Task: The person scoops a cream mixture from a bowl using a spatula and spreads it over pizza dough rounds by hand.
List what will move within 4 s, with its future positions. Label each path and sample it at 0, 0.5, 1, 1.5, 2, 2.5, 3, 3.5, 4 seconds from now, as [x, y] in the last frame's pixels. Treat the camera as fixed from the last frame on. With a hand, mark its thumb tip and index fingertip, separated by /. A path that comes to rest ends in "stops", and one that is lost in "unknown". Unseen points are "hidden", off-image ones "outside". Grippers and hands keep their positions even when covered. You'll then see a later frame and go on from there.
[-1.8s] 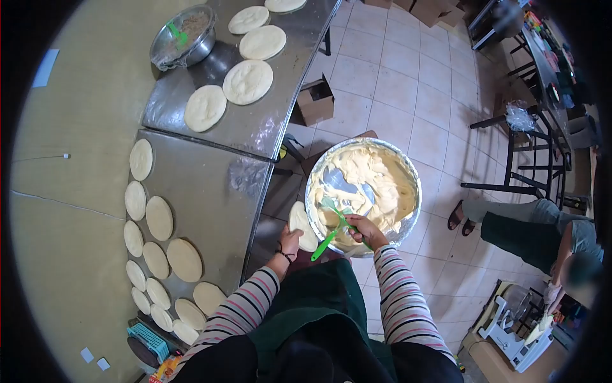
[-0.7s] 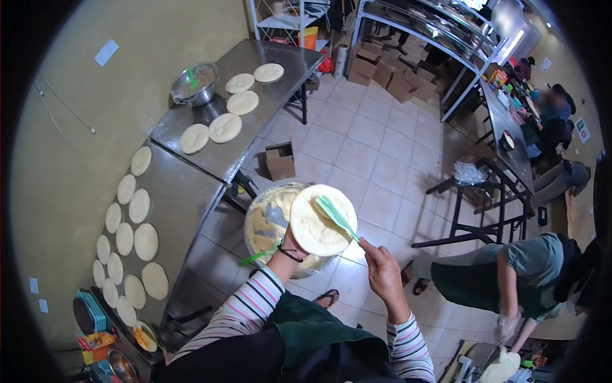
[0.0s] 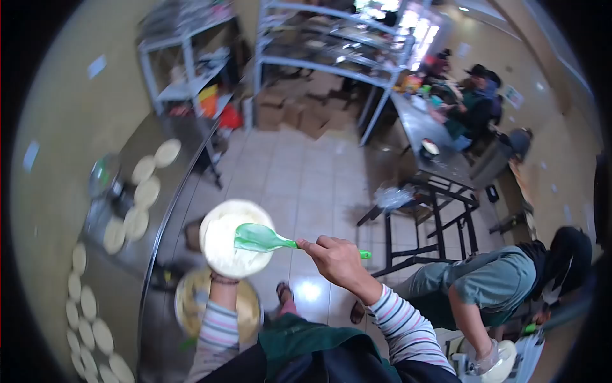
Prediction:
green spatula: [285, 243] [307, 140] [255, 101] [188, 128] [114, 155] [98, 167] [73, 163] [34, 211] [36, 198]
pizza dough round: [237, 238] [262, 158] [247, 119] [165, 164] [114, 197] [96, 203] [83, 219] [65, 264] [52, 276]
left hand: [230, 234]/[255, 227] [270, 154]/[292, 156] [227, 116]/[240, 109] [149, 178]/[149, 163] [103, 214]/[100, 197] [91, 223]/[83, 210] [80, 235]/[70, 228] [68, 283]/[57, 279] [59, 295]/[49, 295]
right hand: [320, 252]/[305, 241] [331, 156]/[317, 140] [276, 103]/[264, 99] [210, 110]/[197, 115] [133, 141]/[119, 147] [110, 147]/[101, 155] [78, 145]/[72, 155] [38, 193]/[34, 207] [42, 178]/[36, 191]

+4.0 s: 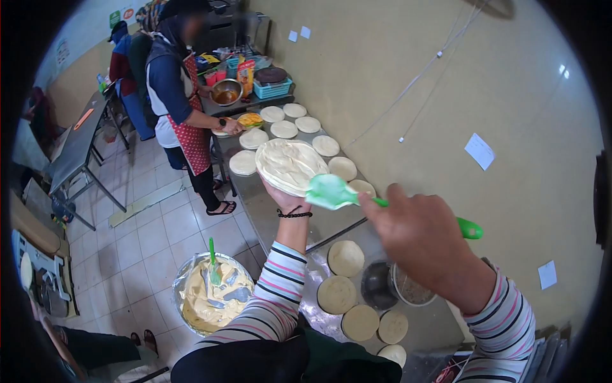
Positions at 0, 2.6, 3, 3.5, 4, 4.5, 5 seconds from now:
green spatula: [359, 197] hidden hidden hidden [235, 329] [232, 335] [177, 300]
pizza dough round: [291, 168] outside outside outside [180, 363] [179, 300] [163, 283]
left hand: [257, 171]/[273, 147] outside outside outside [160, 368]/[164, 354] [154, 300]/[165, 283] [138, 274]/[151, 261]
right hand: [389, 226]/[372, 201] [189, 338]/[189, 332] [156, 375]/[156, 376] [165, 353]/[164, 355] [254, 341]/[241, 330] [266, 336]/[252, 327] [218, 321]/[201, 309]

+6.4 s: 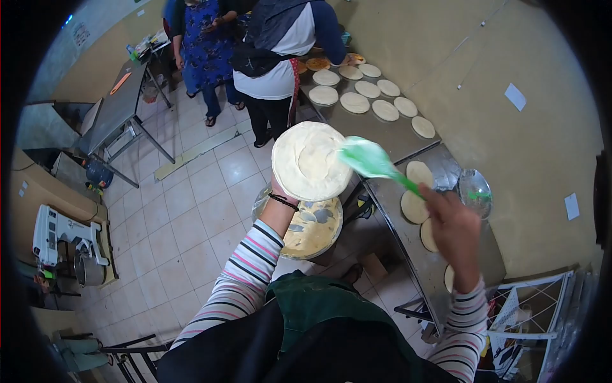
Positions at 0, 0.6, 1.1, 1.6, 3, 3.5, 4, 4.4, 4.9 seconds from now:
green spatula: [394, 174] [409, 159] [449, 202] [454, 208] [463, 190] [342, 239] [315, 245] [308, 245] [332, 219]
pizza dough round: [312, 161] [324, 170] [384, 166] [381, 176] [370, 127] stops
pizza dough round: [423, 127] [423, 127] [423, 127] [423, 127] [405, 157] [307, 291] [284, 264] [285, 269] [293, 222]
left hand: [280, 149]/[302, 138] [300, 149]/[327, 144] [375, 155]/[388, 148] [377, 167]/[384, 160] [404, 172]/[398, 165] [306, 293]/[301, 290] [290, 265]/[288, 262] [290, 275]/[286, 270] [277, 233]/[290, 220]
right hand: [426, 214]/[417, 194] [432, 196]/[430, 173] [462, 238]/[457, 224] [468, 235]/[461, 226] [460, 204]/[457, 201] [364, 239]/[356, 235] [324, 244]/[323, 243] [314, 244]/[309, 245] [352, 234]/[344, 225]

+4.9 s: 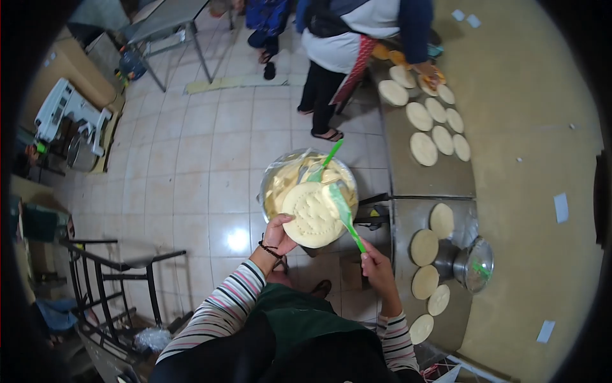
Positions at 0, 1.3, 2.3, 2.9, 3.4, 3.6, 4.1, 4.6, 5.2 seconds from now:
green spatula: [351, 228] [435, 300] [461, 272] [457, 253] [394, 266] [400, 239] [342, 281] [406, 235] [357, 210]
pizza dough round: [313, 214] [418, 259] [417, 239] [428, 253] [387, 235] [366, 232] [325, 206] [308, 200] [262, 209]
left hand: [289, 215]/[307, 206] [401, 214]/[423, 207] [380, 200]/[408, 197] [393, 211]/[421, 205] [352, 197]/[380, 192] [328, 195]/[360, 190] [297, 172]/[325, 164] [272, 171]/[302, 161] [227, 190]/[253, 177]
right hand: [363, 254]/[359, 241] [448, 322]/[449, 308] [460, 305]/[467, 291] [457, 290]/[463, 272] [415, 291]/[410, 272] [412, 278]/[407, 259] [381, 300]/[371, 282] [412, 278]/[414, 259] [374, 241]/[374, 222]

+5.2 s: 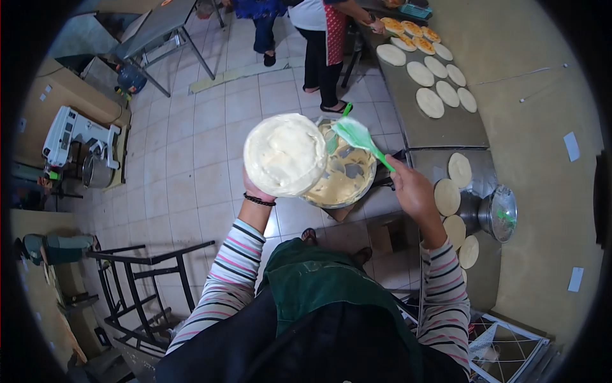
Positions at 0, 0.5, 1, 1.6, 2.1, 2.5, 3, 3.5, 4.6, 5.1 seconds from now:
green spatula: [373, 149] [324, 183] [380, 176] [407, 170] [370, 189] [370, 195] [386, 159] [399, 192] [428, 147] [424, 165]
pizza dough round: [285, 155] [283, 169] [281, 182] [354, 158] [357, 150] [353, 146] [351, 150] [340, 130] [335, 138] [344, 133]
right hand: [395, 177]/[391, 159] [332, 191]/[331, 188] [402, 195]/[392, 188] [428, 211]/[428, 185] [398, 222]/[394, 199] [407, 224]/[397, 200] [421, 190]/[410, 167] [436, 229]/[425, 208] [453, 196]/[450, 167] [447, 215]/[440, 189]

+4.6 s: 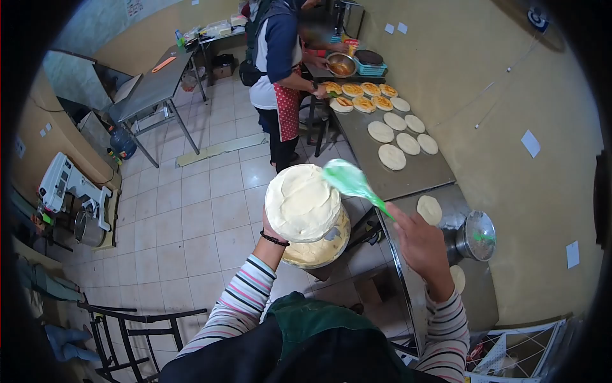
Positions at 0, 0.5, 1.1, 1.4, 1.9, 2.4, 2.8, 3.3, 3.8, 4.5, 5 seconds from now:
green spatula: [371, 196] [372, 211] [358, 227] [358, 219] [336, 247] [358, 204] [368, 237] [442, 232] [478, 247] [472, 219] [484, 231]
pizza dough round: [302, 203] [309, 198] [317, 198] [328, 206] [326, 209] [343, 224] [350, 221] [398, 216] [429, 212] [438, 186] [432, 174]
left hand: [275, 187]/[298, 177] [277, 185]/[300, 174] [289, 187]/[308, 177] [299, 192]/[320, 183] [300, 190]/[322, 184] [323, 199]/[348, 199] [331, 196]/[354, 197] [380, 196]/[398, 194] [418, 196]/[432, 192] [433, 168]/[443, 170] [426, 162]/[433, 164]
right hand: [400, 229]/[392, 207] [400, 246]/[390, 226] [377, 267]/[375, 246] [373, 252]/[369, 232] [356, 271]/[350, 247] [379, 233]/[369, 218] [392, 259]/[381, 238] [461, 257]/[458, 241] [492, 269]/[489, 255] [482, 233]/[479, 224] [487, 242]/[480, 240]

